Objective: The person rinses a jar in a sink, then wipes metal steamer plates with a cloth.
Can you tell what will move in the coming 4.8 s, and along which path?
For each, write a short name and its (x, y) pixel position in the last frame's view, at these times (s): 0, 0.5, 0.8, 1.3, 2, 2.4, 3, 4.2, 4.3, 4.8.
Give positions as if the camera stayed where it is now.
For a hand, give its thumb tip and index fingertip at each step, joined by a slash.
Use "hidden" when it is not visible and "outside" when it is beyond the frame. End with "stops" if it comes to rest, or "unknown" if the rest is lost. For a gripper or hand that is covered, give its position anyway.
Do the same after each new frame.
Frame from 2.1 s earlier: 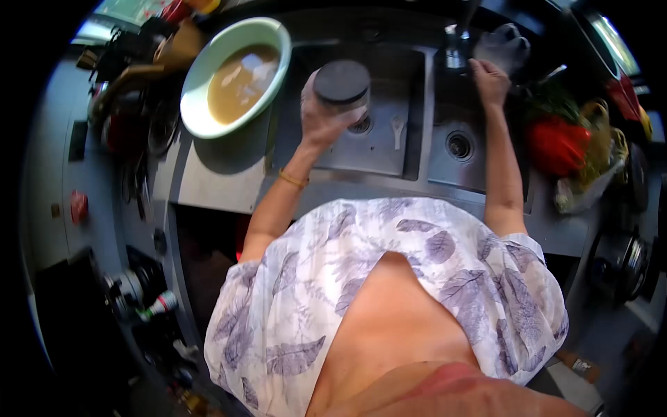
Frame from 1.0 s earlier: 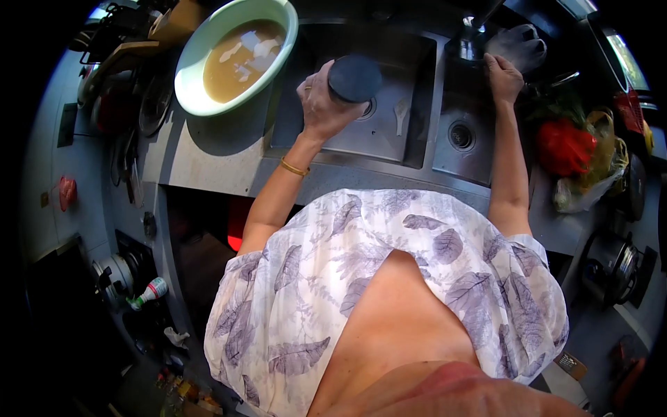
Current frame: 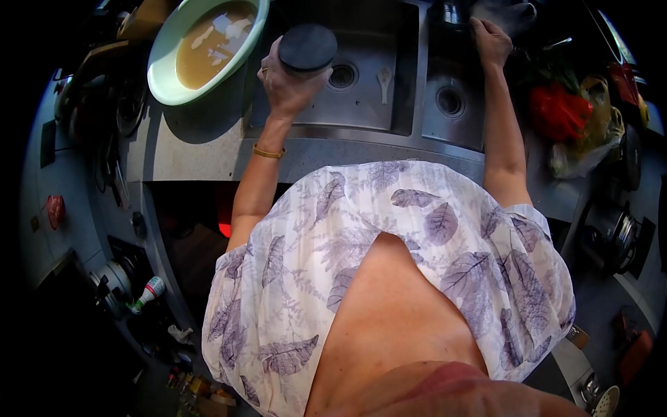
clear jar with black lid and white label: (304, 55) (300, 56) (300, 54) (298, 53) (302, 51) (301, 49) (367, 30) (344, 27) (349, 36) (384, 36)
left hand: (329, 69)/(286, 35) (327, 71)/(280, 39) (328, 71)/(281, 38) (323, 68)/(280, 36) (327, 67)/(281, 33) (325, 63)/(281, 31) (387, 43)/(370, 10) (350, 51)/(336, 6) (357, 56)/(348, 13) (371, 56)/(385, 17)
right hand: (473, 20)/(478, 19) (476, 17)/(477, 17) (476, 17)/(477, 18) (473, 16)/(479, 17) (473, 9)/(478, 5) outside (364, 22)/(360, 1) (375, 22)/(375, 19) (356, 13)/(356, 2) (378, 53)/(409, 28)

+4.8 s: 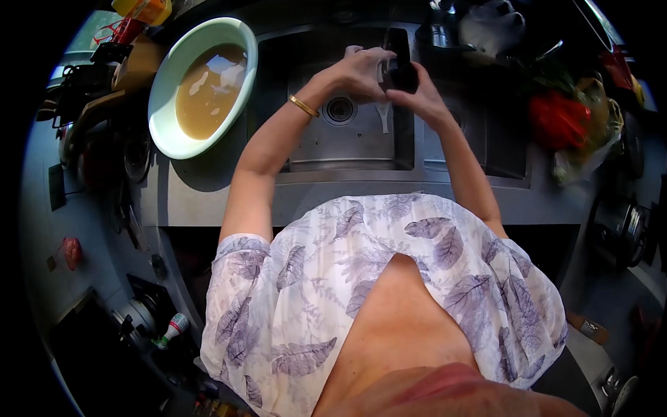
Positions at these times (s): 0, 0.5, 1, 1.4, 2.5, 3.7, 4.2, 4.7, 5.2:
clear jar with black lid and white label: (390, 76) (401, 75) (405, 65) (415, 49) (405, 40) (413, 56) (385, 84) (395, 83) (393, 79)
left hand: (381, 98)/(387, 56) (374, 27)/(381, 33) (418, 45)/(420, 40) (395, 40)/(397, 34) (381, 71)/(367, 57) (378, 24)/(404, 29) (368, 56)/(394, 76) (364, 68)/(385, 62) (364, 69)/(378, 56)
right hand: (386, 96)/(411, 62) (404, 85)/(433, 62) (398, 83)/(421, 46) (412, 52)/(435, 41) (426, 29)/(426, 39) (427, 58)/(429, 49) (406, 109)/(394, 59) (400, 90)/(424, 56) (399, 91)/(416, 58)

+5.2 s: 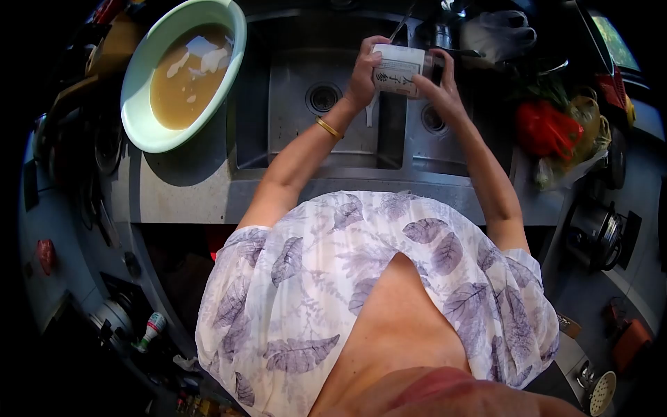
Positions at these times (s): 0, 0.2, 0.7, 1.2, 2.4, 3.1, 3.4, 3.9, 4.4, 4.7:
clear jar with black lid and white label: (403, 71) (409, 75) (383, 88) (353, 81) (321, 104) (279, 89) (286, 106) (300, 107) (302, 109) (300, 87)
faucet lever handle: (466, 53) (466, 53) (466, 53) (461, 51) (414, 3) stops
left hand: (374, 55)/(389, 42) (380, 56)/(394, 36) (365, 58)/(388, 62) (325, 64)/(342, 53) (279, 100)/(306, 79) (250, 107)/(281, 86) (259, 110)/(284, 96) (262, 114)/(287, 106) (267, 112)/(292, 102) (259, 99)/(285, 87)
right hand: (410, 87)/(430, 52) (417, 94)/(438, 58) (410, 107)/(394, 81) (470, 53)/(460, 50) (340, 101)/(347, 106) (298, 87)/(289, 37) (278, 122)/(254, 87) (309, 137)/(277, 94) (321, 138)/(269, 96) (296, 102)/(281, 58)

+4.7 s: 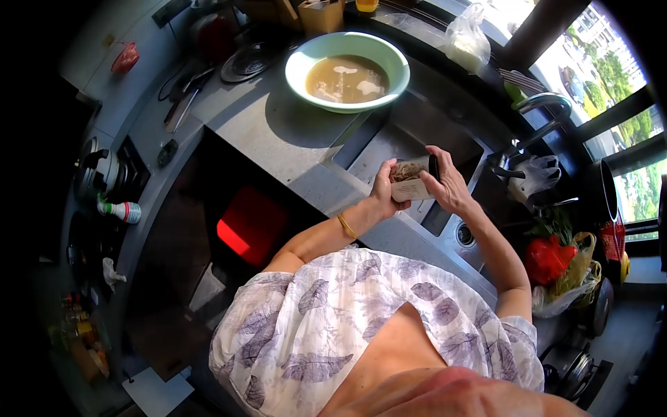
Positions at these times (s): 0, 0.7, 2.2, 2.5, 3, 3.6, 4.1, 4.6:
clear jar with black lid and white label: (413, 178) (437, 155) (428, 20) (434, 22) stops
left hand: (394, 160)/(410, 168) (416, 134)/(436, 143) (391, 184)/(394, 175) (394, 184)/(390, 182) (413, 167)/(425, 156) (296, 304)/(283, 276) (266, 384)/(267, 388) (265, 376)/(265, 378)
right hand: (420, 177)/(428, 148) (473, 142)/(466, 123) (414, 9)/outside (411, 46)/(410, 34) (443, 162)/(442, 158) (387, 244)/(375, 216) (359, 258)/(359, 250) (413, 222)/(408, 216)

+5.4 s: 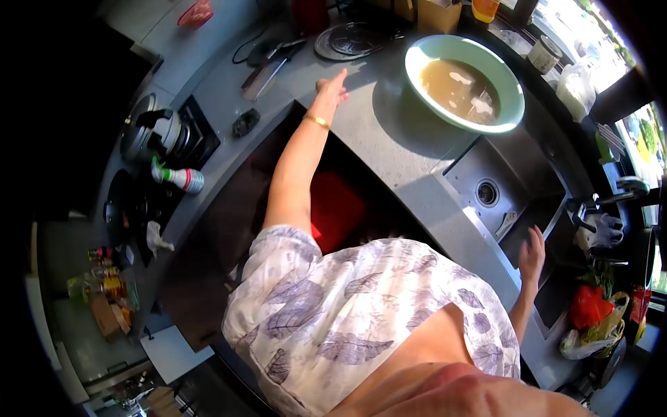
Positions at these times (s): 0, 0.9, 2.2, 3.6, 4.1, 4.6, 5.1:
smaller ribbed metal steamer plate: (354, 40) (354, 38) (480, 230) (504, 229) (463, 231) (355, 285) (331, 289)
larger perforated metal steamer plate: (343, 43) (344, 41) (465, 205) (479, 218) (448, 232) (344, 283) (328, 290)
left hand: (345, 70)/(338, 80) (353, 50)/(337, 53) (440, 230)/(427, 219) (459, 215)/(453, 209) (423, 252)/(416, 246) (316, 314)/(311, 306) (285, 317)/(284, 308)
right hand: (526, 243)/(530, 230) (517, 269)/(527, 255) (503, 245)/(498, 238) (527, 258)/(529, 250) (488, 243)/(488, 227) (402, 290)/(397, 271) (365, 303)/(360, 285)

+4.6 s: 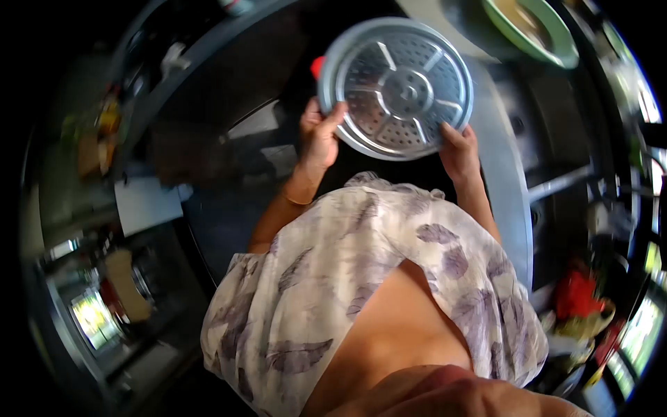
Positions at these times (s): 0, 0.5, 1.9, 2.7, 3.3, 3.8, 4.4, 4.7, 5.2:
smaller ribbed metal steamer plate: (403, 91) (361, 105) (379, 92) (472, 220) (517, 260) (541, 243) (537, 252) (531, 255) (529, 257)
larger perforated metal steamer plate: (390, 89) (354, 110) (373, 91) (474, 212) (517, 257) (542, 241) (536, 249) (531, 251) (530, 255)
white cloth: (173, 59) (173, 59) (195, 49) (495, 222) (539, 209) (553, 214) (558, 178) (549, 196) (561, 232)
left hand: (344, 106)/(341, 98) (290, 125)/(291, 124) (193, 46)/(187, 53) (501, 210)/(520, 211) (548, 209)/(553, 198) (554, 226)/(565, 231) (560, 171)/(570, 165) (546, 187)/(557, 182) (558, 246)/(565, 243)
right hand: (447, 125)/(445, 108) (397, 128)/(398, 110) (396, 123)/(401, 116) (462, 255)/(478, 250) (499, 291)/(510, 288) (528, 273)/(535, 269) (525, 282)/(532, 276) (521, 286)/(531, 278) (519, 286)/(526, 283)

